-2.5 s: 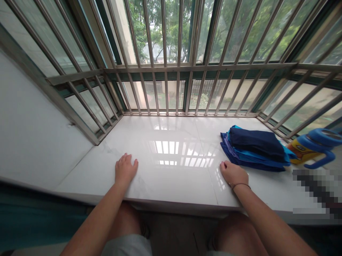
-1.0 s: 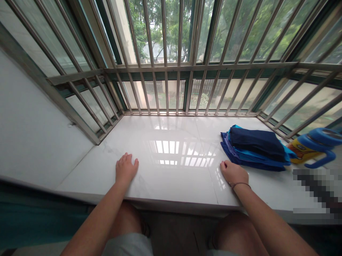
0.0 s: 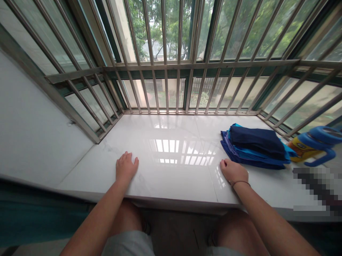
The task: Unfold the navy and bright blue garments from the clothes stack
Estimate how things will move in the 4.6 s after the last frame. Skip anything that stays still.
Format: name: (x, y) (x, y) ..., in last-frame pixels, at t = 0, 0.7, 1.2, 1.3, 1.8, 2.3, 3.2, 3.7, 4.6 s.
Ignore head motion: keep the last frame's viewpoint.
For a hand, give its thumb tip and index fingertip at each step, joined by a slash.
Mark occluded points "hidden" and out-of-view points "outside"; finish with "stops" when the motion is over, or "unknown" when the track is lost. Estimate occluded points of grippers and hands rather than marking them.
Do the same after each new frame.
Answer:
right hand: (223, 161)/(223, 167) (223, 161)/(223, 167) (223, 161)/(223, 167) (223, 161)/(223, 167) (223, 161)/(223, 167) (223, 161)/(223, 167) (223, 161)/(224, 167) (223, 162)/(225, 168) (236, 143)/(239, 139)

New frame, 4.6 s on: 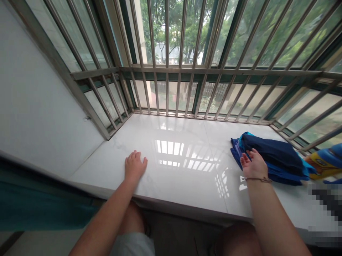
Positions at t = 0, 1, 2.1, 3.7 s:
navy garment: (271, 154) (167, 181) (194, 162) (198, 180)
right hand: (248, 153)/(252, 149) (189, 196)/(181, 184) (217, 160)/(214, 161) (239, 175)/(244, 173)

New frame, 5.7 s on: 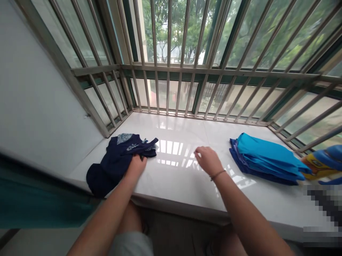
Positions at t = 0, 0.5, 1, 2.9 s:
bright blue garment: (268, 154) (271, 150) (268, 148) (183, 166)
left hand: (144, 156)/(140, 153) (148, 158)/(149, 157) (142, 155)/(141, 159) (142, 155)/(141, 160)
right hand: (196, 153)/(196, 155) (248, 140)/(255, 154) (256, 147)/(257, 154) (231, 146)/(237, 149)

